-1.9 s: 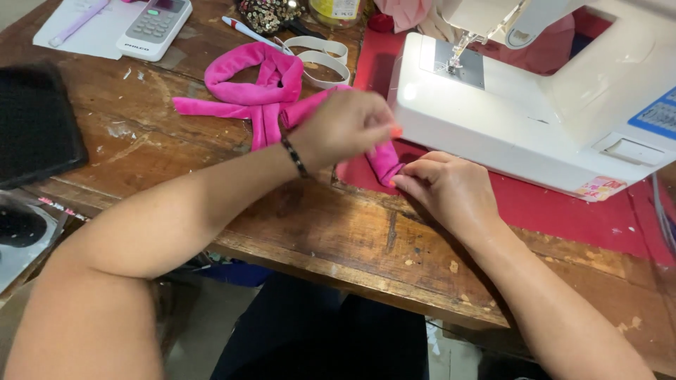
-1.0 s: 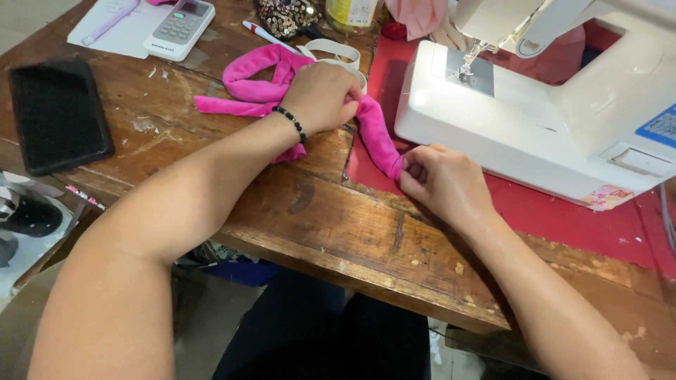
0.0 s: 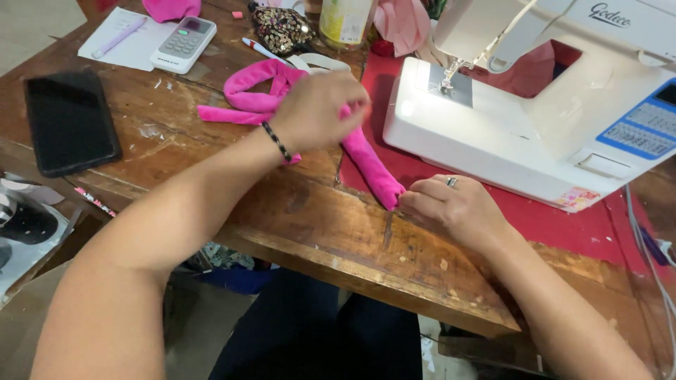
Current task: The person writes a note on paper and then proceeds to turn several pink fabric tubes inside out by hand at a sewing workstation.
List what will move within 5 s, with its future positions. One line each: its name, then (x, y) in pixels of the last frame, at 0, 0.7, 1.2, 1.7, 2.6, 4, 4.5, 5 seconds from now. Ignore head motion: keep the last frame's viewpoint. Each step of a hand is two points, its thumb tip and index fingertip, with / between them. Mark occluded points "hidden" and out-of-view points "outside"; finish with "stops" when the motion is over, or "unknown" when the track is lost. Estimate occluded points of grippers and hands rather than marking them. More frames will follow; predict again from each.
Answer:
pink velvet fabric tube: (361, 151) (358, 125) (355, 134) (365, 148) (366, 146) (366, 143) (366, 145) (371, 141)
left hand: (370, 106)/(360, 118) (388, 172)/(375, 175) (400, 190)/(379, 189) (351, 112)/(328, 112) (319, 72)/(326, 79) (408, 194)/(397, 200) (328, 99)/(330, 108) (333, 75)/(326, 88)
right hand: (399, 205)/(405, 197) (420, 186)/(421, 186) (406, 190)/(414, 189) (403, 205)/(405, 200) (407, 210)/(409, 207) (413, 200)/(414, 198) (397, 199)/(400, 191) (408, 198)/(408, 193)

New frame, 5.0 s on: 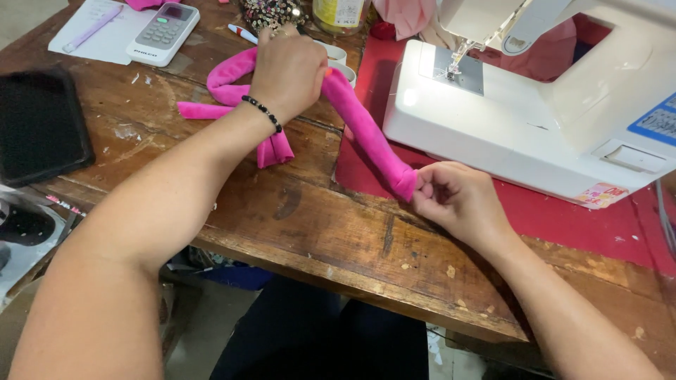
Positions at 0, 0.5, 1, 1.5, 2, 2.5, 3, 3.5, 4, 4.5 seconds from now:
pink velvet fabric tube: (369, 134) (370, 130) (348, 117) (343, 112) (349, 135) (353, 142) (358, 129) (365, 124) (352, 120) (356, 117)
left hand: (326, 62)/(319, 77) (310, 34)/(308, 54) (400, 190)/(379, 182) (391, 167)/(380, 167) (409, 182)/(403, 190) (300, 84)/(307, 100) (316, 69)/(309, 81) (319, 46)/(309, 40) (390, 199)/(379, 190) (393, 181)/(382, 182)
right hand: (410, 197)/(410, 193) (425, 220)/(433, 222) (406, 200)/(418, 201) (418, 197)/(421, 196) (409, 193)/(413, 192) (409, 194)/(406, 195) (413, 188)/(420, 194) (418, 200)/(420, 191) (413, 191)/(418, 191) (408, 187)/(412, 187)

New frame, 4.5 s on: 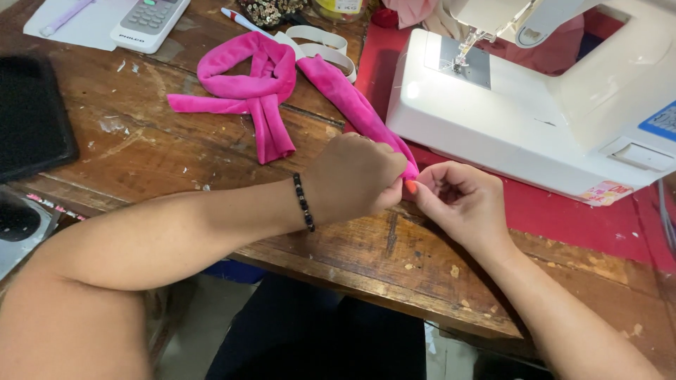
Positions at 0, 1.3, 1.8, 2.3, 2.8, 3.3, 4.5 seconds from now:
pink velvet fabric tube: (358, 113) (356, 110) (361, 111) (354, 120) (362, 131) (360, 133) (352, 103)
left hand: (397, 180)/(385, 181) (386, 169)/(377, 168) (389, 175)/(375, 176) (412, 196)/(396, 199) (315, 75)/(303, 68) (321, 87)/(329, 100) (404, 175)/(389, 167)
right hand: (411, 187)/(415, 187) (430, 185)/(432, 189) (429, 178)/(432, 179) (421, 187)/(431, 194) (411, 195)/(425, 199) (422, 194)/(429, 196) (418, 191)/(422, 192)

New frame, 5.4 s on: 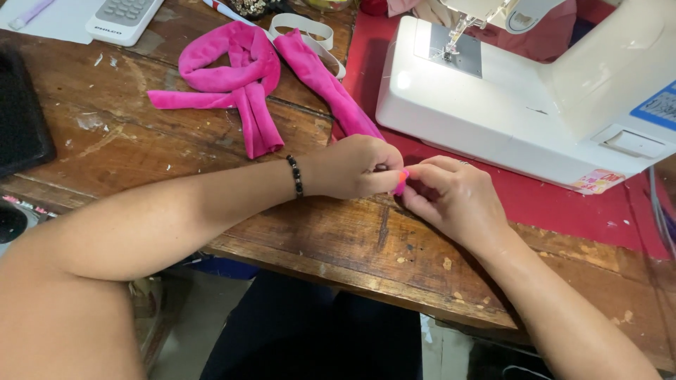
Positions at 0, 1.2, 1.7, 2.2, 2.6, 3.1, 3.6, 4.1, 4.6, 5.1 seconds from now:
pink velvet fabric tube: (340, 102) (342, 100) (340, 98) (365, 137) (366, 128) (381, 119) (339, 62) (348, 82) (351, 94) (345, 86)
left hand: (398, 178)/(389, 186) (399, 166)/(384, 172) (397, 153)/(380, 162) (369, 119)/(371, 123) (347, 130)/(354, 132) (308, 66)/(313, 68) (383, 125)/(371, 118) (375, 147)/(367, 146) (402, 168)/(390, 176) (375, 164)/(391, 134)
right hand: (403, 186)/(405, 179) (415, 176)/(420, 178) (420, 176)/(422, 172) (414, 177)/(420, 180) (403, 181)/(409, 165) (466, 192)/(474, 193) (421, 166)/(426, 160) (438, 174)/(440, 172) (418, 174)/(417, 170) (418, 181)/(425, 180)

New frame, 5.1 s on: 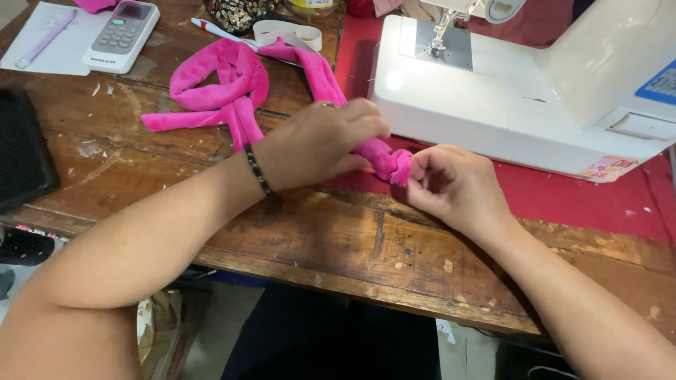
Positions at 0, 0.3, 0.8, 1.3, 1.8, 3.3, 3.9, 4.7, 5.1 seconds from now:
pink velvet fabric tube: (328, 93) (343, 112) (311, 80) (325, 106) (324, 107) (334, 122) (314, 98) (305, 86) (326, 99)
left hand: (366, 168)/(378, 137) (303, 98)/(306, 107) (345, 126)/(336, 148) (376, 175)/(369, 170) (377, 183)/(365, 174) (300, 114)/(306, 121) (289, 70)/(306, 73) (267, 140)/(276, 122) (396, 165)/(403, 143)
right hand: (411, 182)/(418, 181) (439, 171)/(448, 171) (407, 190)/(418, 191) (390, 176)/(393, 156) (394, 173)/(394, 176) (412, 180)/(406, 181) (403, 200)/(404, 198) (402, 200)/(402, 195) (413, 181)/(412, 177)

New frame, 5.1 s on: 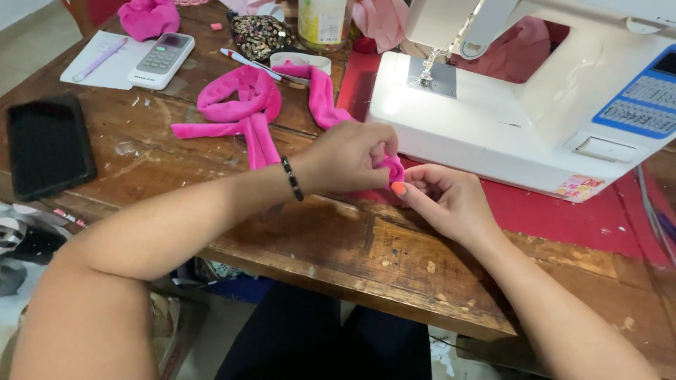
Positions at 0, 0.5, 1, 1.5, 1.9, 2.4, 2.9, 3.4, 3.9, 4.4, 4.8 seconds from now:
pink velvet fabric tube: (327, 114) (331, 120) (326, 123) (324, 123) (329, 125) (330, 124) (332, 125) (332, 126) (331, 121) (327, 135) (362, 140)
left hand: (385, 173)/(392, 154) (380, 179)/(379, 163) (389, 177)/(392, 179) (390, 169)/(398, 171) (389, 185)/(398, 182) (379, 184)/(381, 169) (377, 177)/(372, 185) (377, 187)/(375, 181) (371, 180)/(376, 152) (325, 130)/(326, 127) (373, 158)/(354, 156)
right hand: (401, 189)/(401, 186) (399, 186)/(391, 184) (399, 181)/(390, 184) (408, 181)/(405, 170) (394, 198)/(397, 186) (410, 175)/(413, 170) (401, 191)/(404, 190) (397, 194)/(403, 179) (423, 182)/(425, 176) (450, 225)/(450, 218) (382, 217)/(396, 159)

